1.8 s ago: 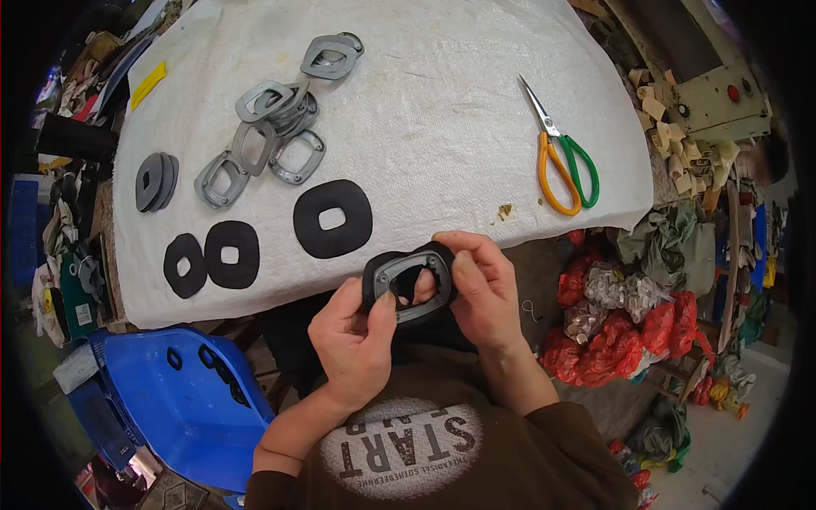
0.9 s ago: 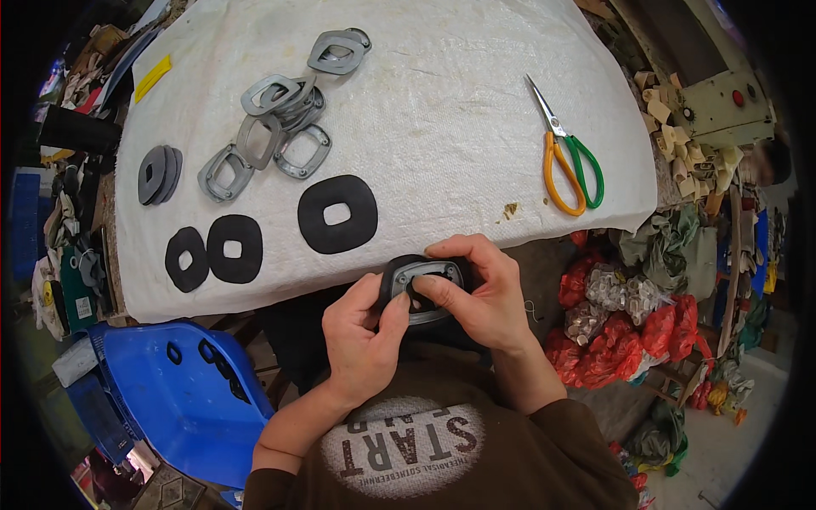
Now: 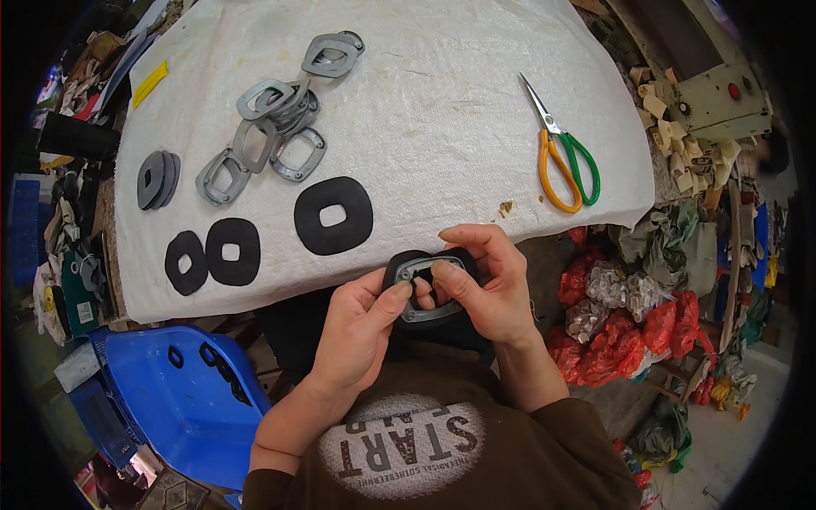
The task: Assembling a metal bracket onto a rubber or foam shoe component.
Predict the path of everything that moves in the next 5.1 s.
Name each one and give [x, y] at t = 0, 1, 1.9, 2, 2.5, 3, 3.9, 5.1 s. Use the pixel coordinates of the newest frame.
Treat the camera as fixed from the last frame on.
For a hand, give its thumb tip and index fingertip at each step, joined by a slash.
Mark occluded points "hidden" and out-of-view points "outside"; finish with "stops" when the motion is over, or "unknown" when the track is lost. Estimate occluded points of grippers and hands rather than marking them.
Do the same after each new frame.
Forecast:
black pad with metal bracket: [428, 286] [420, 300] [419, 294] [417, 288] [418, 279] [414, 275] [421, 283] [400, 274]
left hand: [406, 286]/[425, 281] [373, 281]/[392, 303] [397, 295]/[401, 293] [391, 289]/[401, 290] [400, 282]/[412, 284] [389, 271]/[404, 273] [393, 273]/[408, 277] [377, 274]/[380, 278]
right hand: [441, 268]/[445, 236] [429, 284]/[442, 234] [430, 277]/[447, 228] [437, 269]/[452, 217] [464, 275]/[448, 230] [489, 265]/[447, 222] [490, 276]/[452, 221] [442, 327]/[427, 324]

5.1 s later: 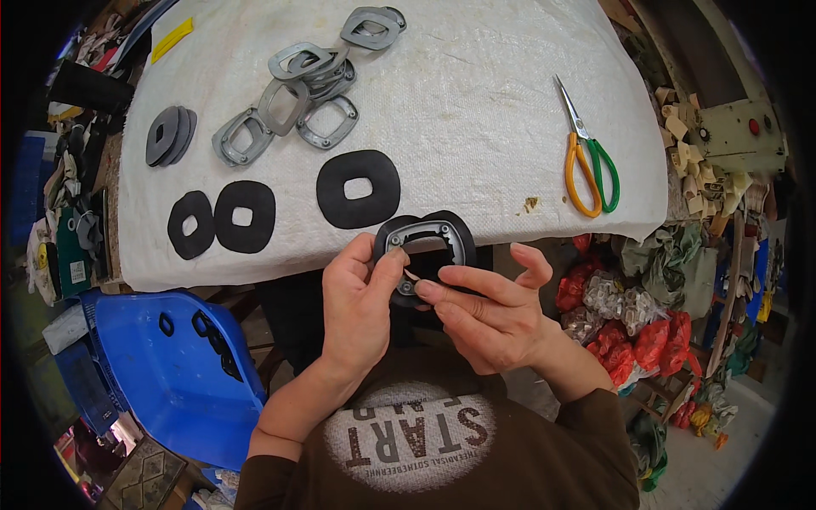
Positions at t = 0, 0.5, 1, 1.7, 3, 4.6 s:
black pad with metal bracket: [425, 256] [418, 249] [417, 251] [410, 248] [417, 254] [446, 257]
left hand: [401, 253]/[403, 259] [398, 249]/[402, 250] [395, 250]/[394, 255] [389, 250]/[384, 260] [396, 257]/[398, 262] [412, 258]/[428, 246]
right hand: [460, 315]/[448, 310] [439, 275]/[467, 202] [437, 274]/[442, 210] [447, 260]/[453, 196] [449, 242]/[454, 202] [464, 237]/[456, 209]

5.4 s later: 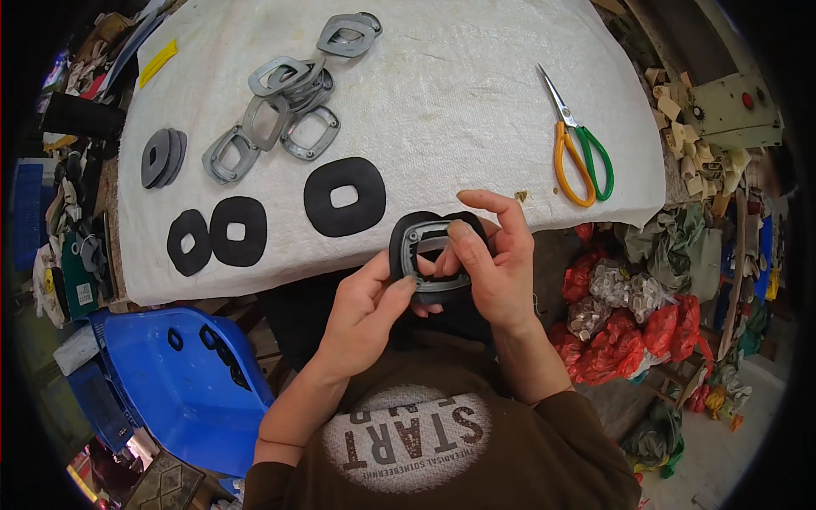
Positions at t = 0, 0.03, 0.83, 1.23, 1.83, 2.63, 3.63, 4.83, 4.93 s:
black pad with metal bracket: [435, 255] [435, 255] [432, 258] [425, 268] [425, 267] [428, 264] [433, 262] [426, 236] [421, 238]
left hand: [409, 276]/[428, 268] [410, 277]/[429, 268] [407, 271]/[426, 262] [400, 281]/[417, 273] [398, 277]/[418, 274] [397, 271]/[414, 271] [406, 271]/[424, 264] [409, 291]/[386, 249] [415, 285]/[418, 263]
right hand: [455, 230]/[460, 197] [454, 229]/[460, 196] [451, 227]/[458, 194] [446, 236]/[449, 202] [445, 235]/[459, 198] [445, 253]/[443, 217] [423, 273]/[431, 222] [463, 235]/[471, 197] [460, 238]/[467, 201]

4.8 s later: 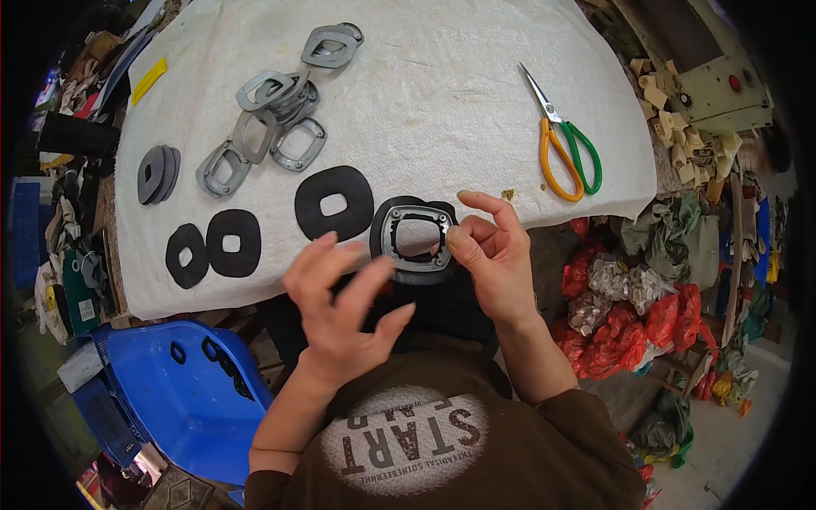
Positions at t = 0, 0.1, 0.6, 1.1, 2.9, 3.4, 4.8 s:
black pad with metal bracket: [414, 240] [409, 242] [400, 268] [402, 274] [395, 278] [401, 293] [395, 283]
left hand: [399, 294]/[373, 254] [405, 288]/[406, 266] [385, 271]/[383, 262] [378, 268]/[383, 265] [380, 282]/[364, 281] [386, 294]/[376, 287] [386, 284]/[371, 283]
right hand: [450, 237]/[457, 198] [447, 240]/[453, 202] [451, 246]/[434, 248] [435, 248]/[436, 248] [441, 271]/[431, 276] [451, 297]/[432, 290] [450, 262]/[444, 266]

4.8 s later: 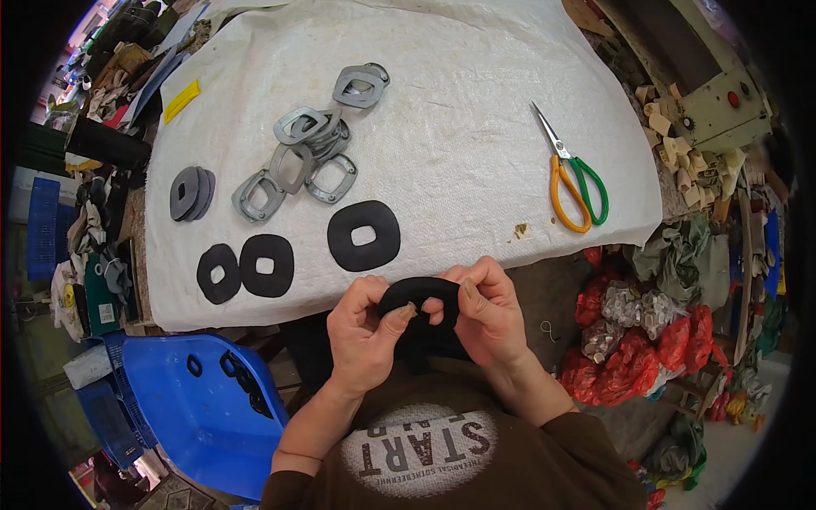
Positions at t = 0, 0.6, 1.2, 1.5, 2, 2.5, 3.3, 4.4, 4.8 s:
black pad with metal bracket: [420, 306] [416, 303] [427, 317] [417, 311] [419, 307] [413, 297] [415, 291] [415, 291] [411, 325]
left hand: [412, 307]/[397, 306] [410, 307]/[400, 303] [425, 319]/[416, 308] [420, 316]/[412, 305] [416, 311]/[403, 303] [420, 303]/[409, 296] [400, 290]/[405, 287] [403, 292]/[410, 290] [405, 322]/[406, 321]
right hand: [469, 288]/[463, 291] [457, 299]/[452, 299] [455, 297]/[449, 310] [453, 297]/[437, 306] [453, 286]/[437, 278] [431, 304]/[439, 303] [462, 273]/[459, 279] [462, 281]/[456, 287] [460, 318]/[448, 321]

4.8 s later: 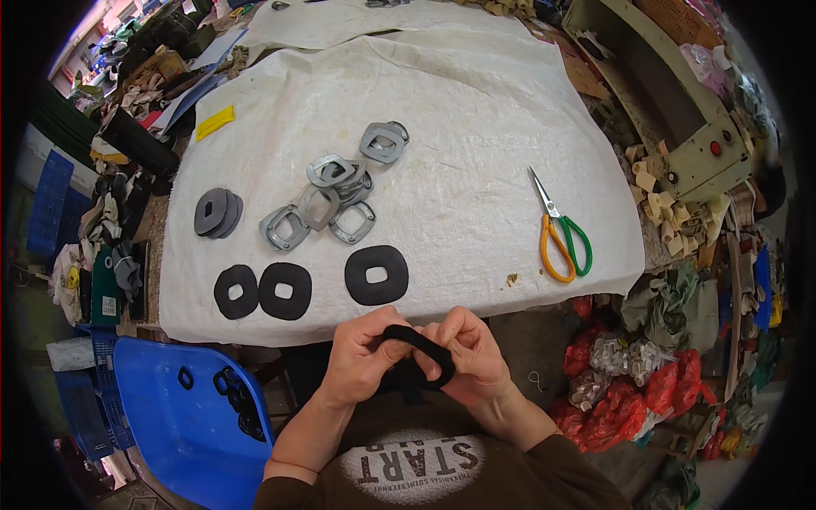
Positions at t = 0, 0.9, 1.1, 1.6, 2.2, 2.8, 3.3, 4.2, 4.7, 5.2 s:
black pad with metal bracket: [417, 348] [408, 338] [414, 348] [405, 334] [420, 339] [403, 304] [408, 318] [411, 317] [416, 329] [413, 320]
left hand: [413, 344]/[411, 346] [403, 337]/[400, 335] [411, 344]/[407, 336] [408, 338]/[404, 333] [414, 340]/[411, 331] [394, 311]/[394, 302] [399, 318]/[399, 316] [407, 324]/[406, 319] [411, 333]/[408, 325] [408, 325]/[405, 322]
right hand: [459, 342]/[448, 346] [446, 329]/[446, 339] [446, 343]/[440, 340] [441, 332]/[439, 341] [448, 323]/[437, 319] [436, 325]/[432, 307] [449, 317]/[440, 320] [448, 315]/[437, 311] [455, 327]/[449, 334] [450, 319]/[441, 317]

